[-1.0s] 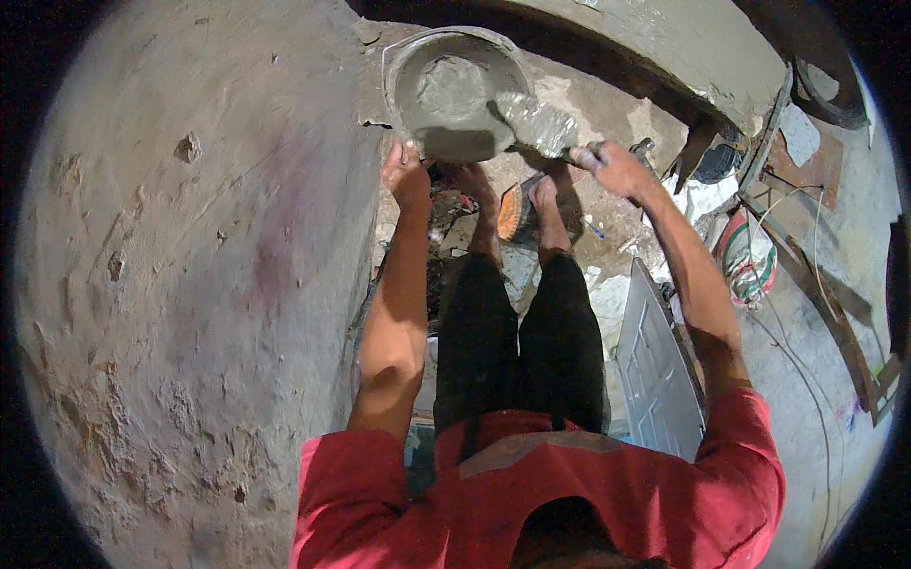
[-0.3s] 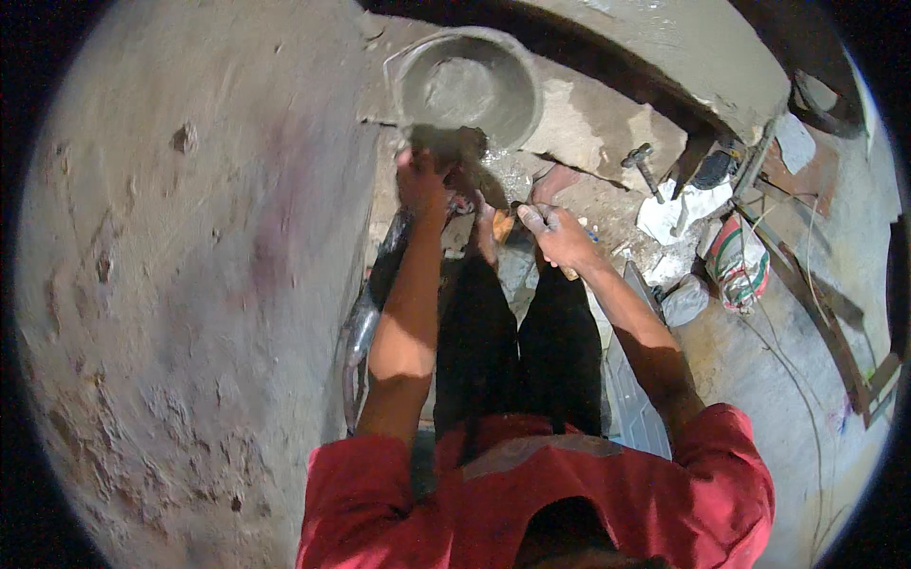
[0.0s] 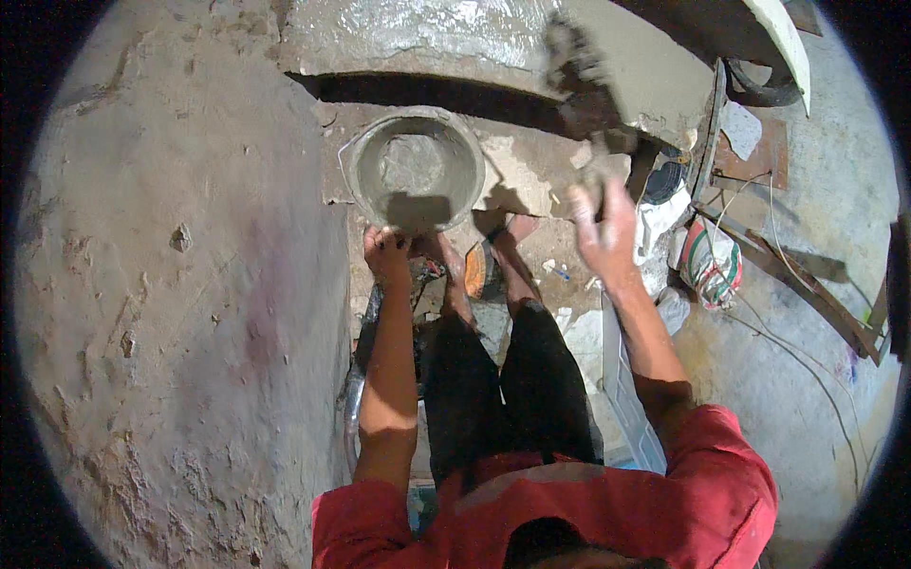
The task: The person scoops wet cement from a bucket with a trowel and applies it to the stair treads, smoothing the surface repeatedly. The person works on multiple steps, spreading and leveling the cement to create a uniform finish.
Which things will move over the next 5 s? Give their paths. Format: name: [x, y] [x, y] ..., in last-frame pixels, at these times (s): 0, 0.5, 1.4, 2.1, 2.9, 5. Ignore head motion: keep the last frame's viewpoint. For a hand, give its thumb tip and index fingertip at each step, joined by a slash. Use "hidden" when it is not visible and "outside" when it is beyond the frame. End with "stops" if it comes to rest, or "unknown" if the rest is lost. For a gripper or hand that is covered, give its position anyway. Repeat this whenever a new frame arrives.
grey cement bucket: [416, 169] [415, 169] [427, 154] [426, 159] [422, 155] [419, 161]
metal trowel with wooden handle: [589, 117] [521, 12] [552, 38] [498, 203] [475, 227] [539, 205]
left hand: [387, 229]/[382, 223] [389, 224]/[381, 219] [396, 206]/[377, 199] [406, 215]/[389, 203] [396, 211]/[387, 199] [427, 223]/[432, 223]
right hand: [576, 193]/[592, 173] [512, 64]/[535, 66] [561, 81]/[579, 80] [507, 241]/[512, 235] [492, 269]/[489, 271] [555, 244]/[563, 235]

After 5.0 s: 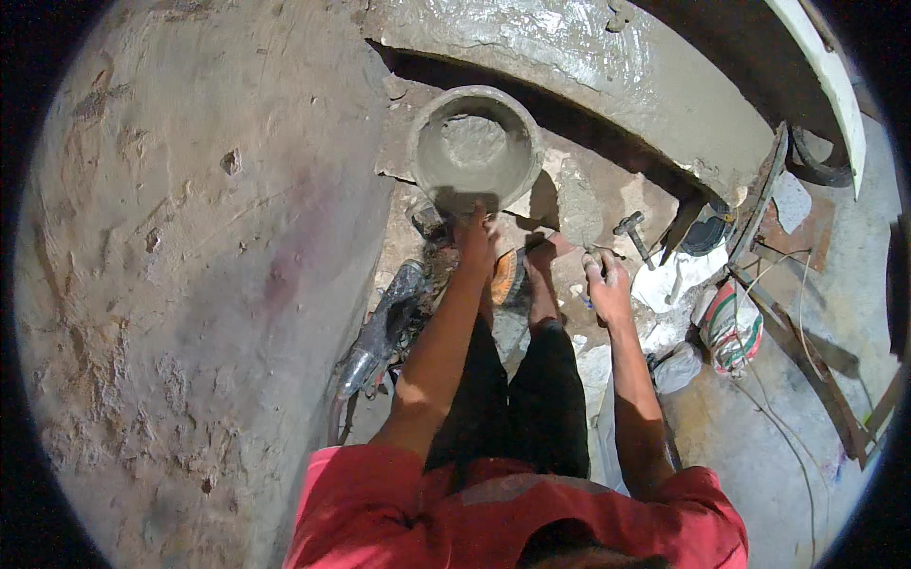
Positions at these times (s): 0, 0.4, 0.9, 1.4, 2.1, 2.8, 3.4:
metal trowel with wooden handle: [581, 219] [533, 230] [513, 157] [498, 150] [525, 102] [564, 33] [507, 182]
left hand: [469, 210]/[474, 212] [422, 190]/[402, 182] [445, 171]/[428, 151] [441, 170]/[428, 149] [433, 183]/[430, 162] [438, 189]/[427, 179] [436, 178]/[420, 164]
right hand: [587, 260]/[597, 254] [556, 250]/[563, 243] [560, 191]/[567, 173] [507, 195]/[511, 195] [460, 203]/[455, 215] [567, 89]/[581, 92] [555, 211]/[560, 200]

